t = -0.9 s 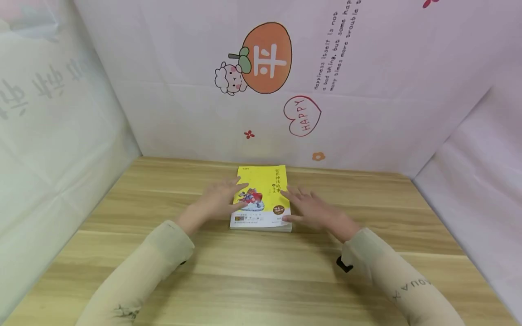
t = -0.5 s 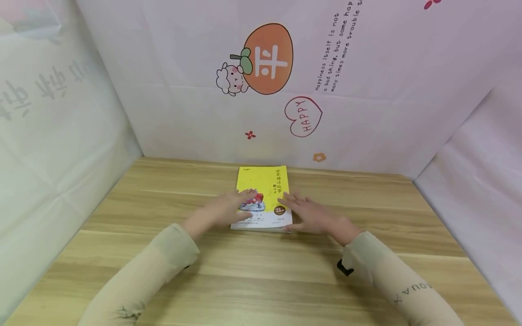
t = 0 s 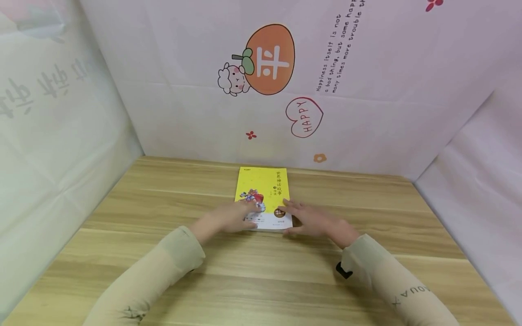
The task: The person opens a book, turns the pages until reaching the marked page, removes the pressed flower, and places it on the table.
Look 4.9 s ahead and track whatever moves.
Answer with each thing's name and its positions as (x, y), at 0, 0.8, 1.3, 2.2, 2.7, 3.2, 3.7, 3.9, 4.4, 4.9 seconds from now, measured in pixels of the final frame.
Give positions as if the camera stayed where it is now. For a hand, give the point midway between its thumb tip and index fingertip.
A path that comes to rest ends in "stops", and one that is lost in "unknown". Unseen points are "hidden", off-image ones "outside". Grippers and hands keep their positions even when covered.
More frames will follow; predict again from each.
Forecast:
left hand: (265, 219) (264, 222) (264, 222) (268, 222) (272, 220) (275, 214) (274, 206) (276, 204) (271, 200) (268, 185)
right hand: (285, 219) (287, 221) (287, 220) (286, 214) (285, 210) (285, 206) (290, 205) (287, 219) (286, 225) (286, 225)

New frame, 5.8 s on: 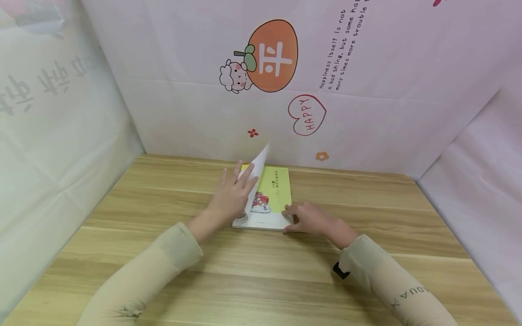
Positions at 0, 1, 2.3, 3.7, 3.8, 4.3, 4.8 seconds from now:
yellow paperback book: (263, 196) (251, 195) (245, 195) stops
left hand: (256, 186) (244, 187) (233, 194) (233, 193) unknown
right hand: (288, 224) (288, 224) (288, 220) (292, 211) (291, 209) (281, 200) (274, 202)

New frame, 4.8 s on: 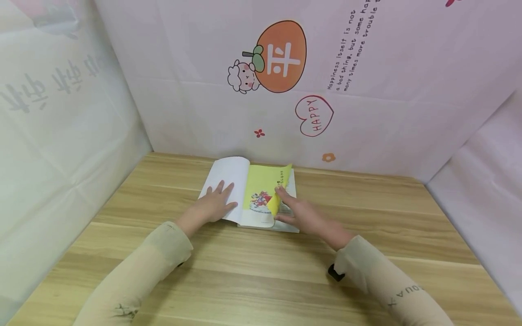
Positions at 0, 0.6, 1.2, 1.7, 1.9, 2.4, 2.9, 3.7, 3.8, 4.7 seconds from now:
right hand: (280, 203) (285, 201) (277, 193) (269, 188) (267, 187) (263, 187) (262, 185) (276, 205) (278, 210) (283, 226)

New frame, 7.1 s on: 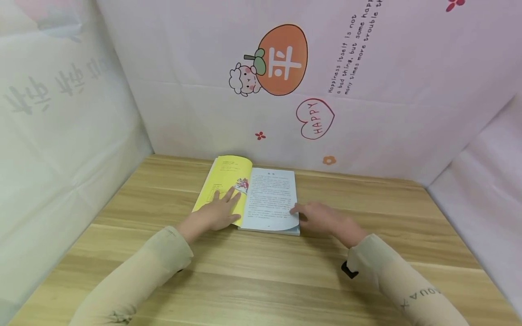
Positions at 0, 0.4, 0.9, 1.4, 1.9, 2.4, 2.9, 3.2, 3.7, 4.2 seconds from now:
right hand: (298, 217) (300, 209) (291, 201) (284, 200) (284, 191) (270, 198) (258, 210) (254, 214) (249, 219) (251, 219)

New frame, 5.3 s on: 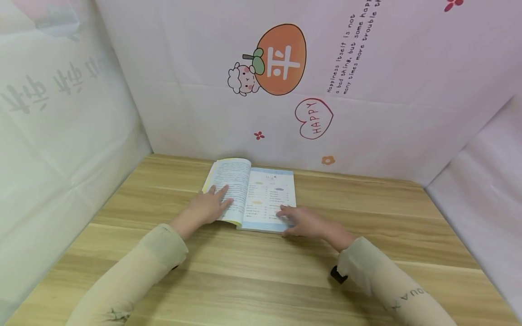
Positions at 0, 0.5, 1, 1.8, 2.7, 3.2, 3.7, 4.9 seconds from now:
right hand: (284, 225) (291, 227) (296, 227) (299, 225) (295, 215) (293, 204) (302, 190) (268, 193)

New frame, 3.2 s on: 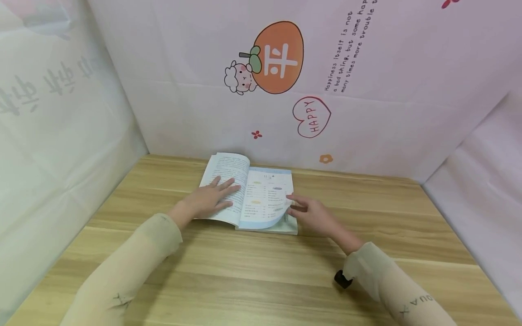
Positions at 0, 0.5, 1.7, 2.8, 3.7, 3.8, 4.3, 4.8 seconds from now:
right hand: (292, 203) (301, 189) (266, 193) (254, 207) (245, 209) (244, 210) (247, 210) (258, 214)

